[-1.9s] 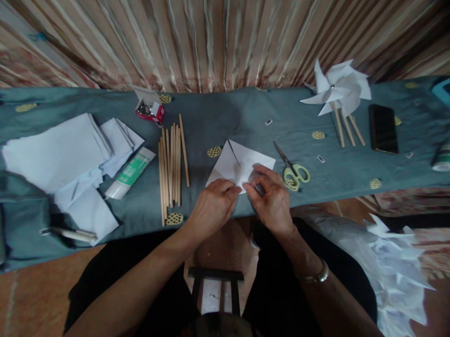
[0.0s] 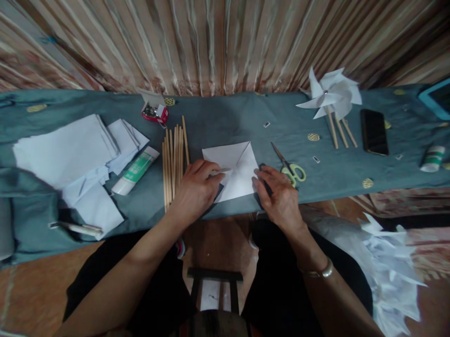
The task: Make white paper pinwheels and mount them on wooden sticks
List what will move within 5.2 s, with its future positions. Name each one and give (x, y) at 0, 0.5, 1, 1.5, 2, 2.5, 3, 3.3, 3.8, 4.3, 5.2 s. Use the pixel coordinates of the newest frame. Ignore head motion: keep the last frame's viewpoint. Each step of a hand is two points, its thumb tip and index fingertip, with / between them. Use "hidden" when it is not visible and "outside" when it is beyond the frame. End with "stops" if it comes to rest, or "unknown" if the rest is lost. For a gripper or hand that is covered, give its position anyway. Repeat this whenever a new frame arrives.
white paper square with diagonal cuts: (231, 171) (229, 170) (236, 178) (240, 183) (241, 183) (241, 182) (240, 182) (240, 182) (240, 182) (239, 182) (234, 181)
left hand: (221, 181)/(226, 180) (223, 180)/(225, 170) (229, 185)/(234, 177) (232, 190)/(234, 193) (233, 189)/(234, 188) (233, 188)/(234, 188) (233, 189)/(234, 187) (233, 190)/(235, 183) (236, 187)/(236, 168) (234, 189)/(236, 171) (238, 213)/(239, 204)
right hand: (257, 181)/(254, 171) (255, 184)/(253, 176) (244, 189)/(241, 183) (247, 194)/(243, 194) (249, 194)/(246, 194) (250, 193)/(244, 188) (248, 196)/(238, 185) (244, 195)/(233, 185) (246, 196)/(235, 185) (247, 197)/(236, 185) (261, 197)/(252, 182)

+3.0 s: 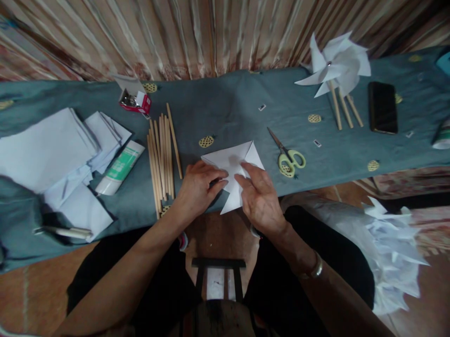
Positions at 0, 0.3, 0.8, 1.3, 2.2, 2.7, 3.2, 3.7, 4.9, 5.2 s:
left hand: (226, 181)/(228, 179) (227, 183)/(229, 176) (230, 179)/(229, 159) (228, 181)/(229, 162) (233, 207)/(233, 198) (227, 203)/(229, 201) (227, 208)/(229, 206) (228, 207)/(233, 199) stops
right hand: (242, 188)/(232, 178) (239, 187)/(227, 177) (241, 188)/(229, 177) (242, 189)/(230, 177) (257, 189)/(246, 173) (261, 195)/(245, 181) (241, 192)/(239, 192) (235, 185)/(233, 186) (233, 188)/(225, 184) (231, 195)/(220, 182)

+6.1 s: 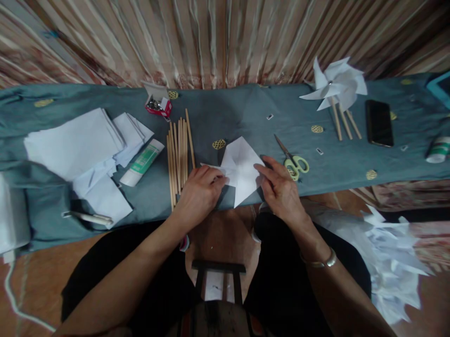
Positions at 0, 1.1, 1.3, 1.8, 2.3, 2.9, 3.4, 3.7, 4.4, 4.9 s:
left hand: (223, 183)/(228, 181) (239, 194)/(238, 193) (239, 200)/(239, 199) (239, 202)/(245, 195) (241, 203)/(244, 199) (241, 202)/(244, 198) (241, 203)/(243, 199) (242, 201)/(246, 194) (239, 196)/(243, 192) (230, 184)/(239, 178)
right hand: (264, 179)/(253, 168) (263, 194)/(256, 177) (261, 192)/(258, 189) (250, 183)/(249, 183) (249, 183)/(249, 182) (248, 183)/(246, 182) (248, 188)/(237, 179) (248, 187)/(239, 179) (264, 183)/(249, 176) (271, 181)/(260, 174)

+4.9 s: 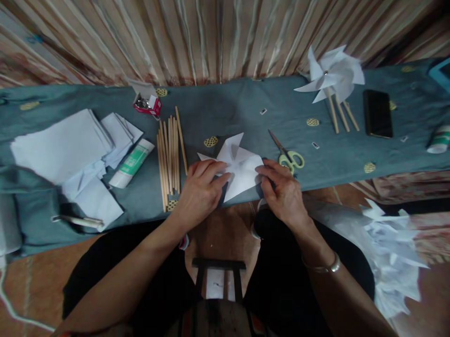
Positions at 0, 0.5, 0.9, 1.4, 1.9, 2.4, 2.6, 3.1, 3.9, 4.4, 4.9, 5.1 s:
left hand: (222, 183)/(231, 177) (236, 191)/(238, 188) (232, 192)/(233, 192) (229, 197)/(230, 196) (228, 195)/(230, 193) (232, 198)/(229, 200) (224, 184)/(223, 185) (230, 180)/(235, 176) (233, 185)/(235, 174) stops
right hand: (264, 178)/(254, 171) (267, 181)/(256, 175) (263, 186)/(255, 178) (262, 198)/(257, 184) (263, 187)/(258, 184) (255, 176)/(253, 166) (249, 174)/(244, 168) (247, 174)/(242, 170) (245, 175)/(238, 167) (245, 173)/(237, 168) (244, 175)/(236, 172) (244, 175)/(236, 172)

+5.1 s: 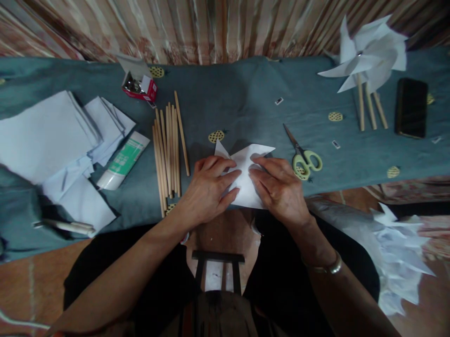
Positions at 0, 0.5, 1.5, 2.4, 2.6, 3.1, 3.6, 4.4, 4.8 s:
right hand: (254, 178)/(244, 174) (255, 177)/(243, 170) (256, 181)/(246, 173) (262, 192)/(256, 191) (254, 184)/(250, 185) (250, 179)/(248, 181) (246, 179)/(243, 179) (245, 180)/(239, 172) (245, 180)/(238, 175)

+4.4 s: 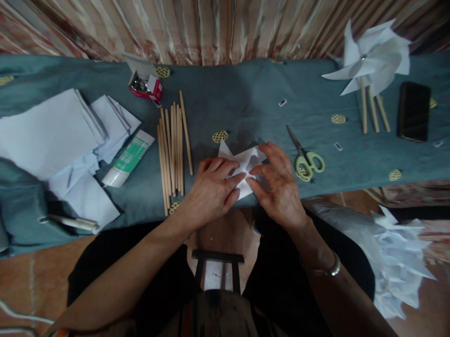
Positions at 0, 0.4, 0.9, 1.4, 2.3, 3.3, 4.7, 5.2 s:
left hand: (238, 189)/(245, 178) (239, 189)/(246, 178) (239, 189)/(247, 176) (238, 189)/(246, 176) (237, 187)/(246, 178) (221, 178)/(227, 179) (242, 170)/(235, 174) (241, 170)/(236, 174)
right hand: (249, 180)/(243, 171) (248, 180)/(242, 175) (249, 180)/(244, 177) (249, 179)/(245, 173) (250, 178)/(245, 170) (256, 184)/(244, 178) (254, 190)/(242, 176) (253, 188)/(243, 180)

